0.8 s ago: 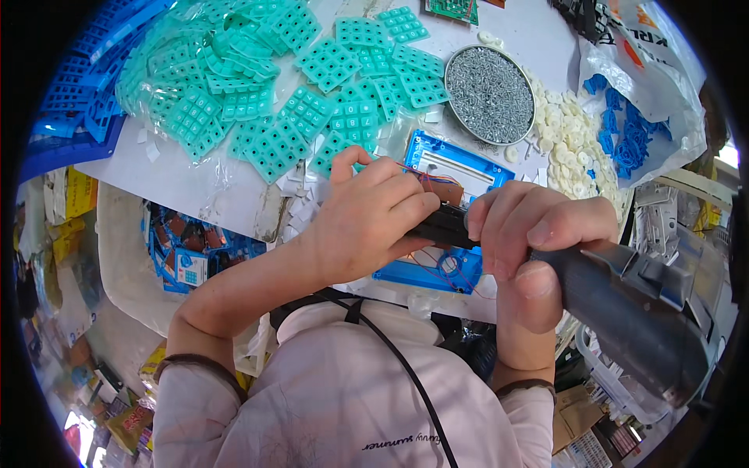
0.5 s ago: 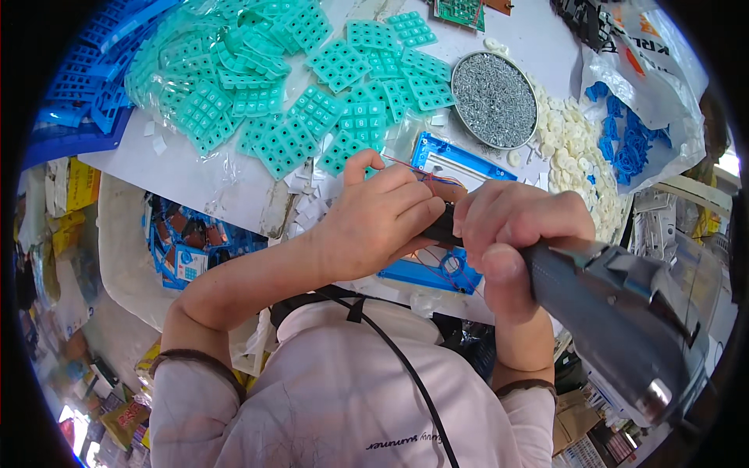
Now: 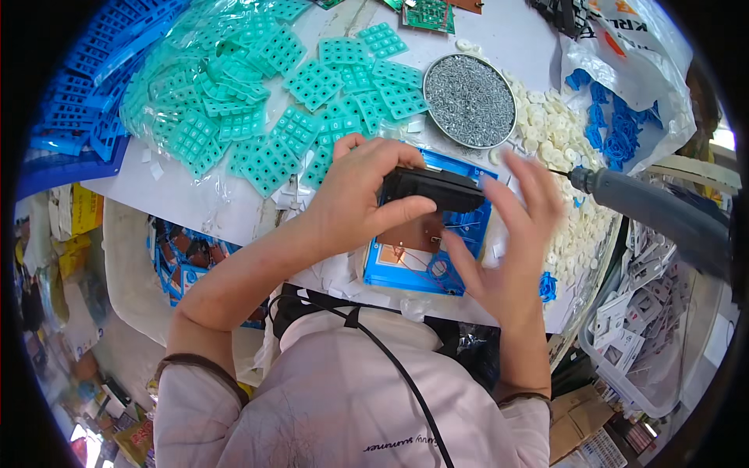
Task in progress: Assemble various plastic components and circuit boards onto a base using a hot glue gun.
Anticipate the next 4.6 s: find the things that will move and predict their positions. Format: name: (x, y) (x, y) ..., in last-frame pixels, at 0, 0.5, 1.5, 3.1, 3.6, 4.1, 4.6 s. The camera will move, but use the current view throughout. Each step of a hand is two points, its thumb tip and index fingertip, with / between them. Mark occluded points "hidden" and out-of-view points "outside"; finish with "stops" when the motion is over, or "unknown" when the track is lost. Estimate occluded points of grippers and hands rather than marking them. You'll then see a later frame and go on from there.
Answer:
gray electric screwdriver: (655, 213) (655, 213) (639, 306) (606, 198) (666, 259) (626, 333) (626, 333)
black plastic battery holder: (431, 190) (457, 177) (449, 175) (489, 177) (361, 222) hidden hidden
blue casing with circuit board: (426, 228) (426, 228) (426, 228) (426, 228) (371, 245) hidden hidden
small blue plastic part: hidden hidden hidden hidden hidden (597, 106) (498, 182)
left hand: (426, 213)/(416, 167) (412, 219)/(431, 172) (478, 108)/(473, 99) (446, 200)/(458, 184) (331, 246)/(361, 154) (218, 283)/(220, 230) (494, 192)/(478, 176)
right hand: (467, 229)/(506, 190) (477, 182)/(475, 159) (606, 389)/(652, 250) (527, 149)/(545, 152) (682, 290)/(695, 177) (589, 110)/(605, 102) (501, 205)/(512, 153)

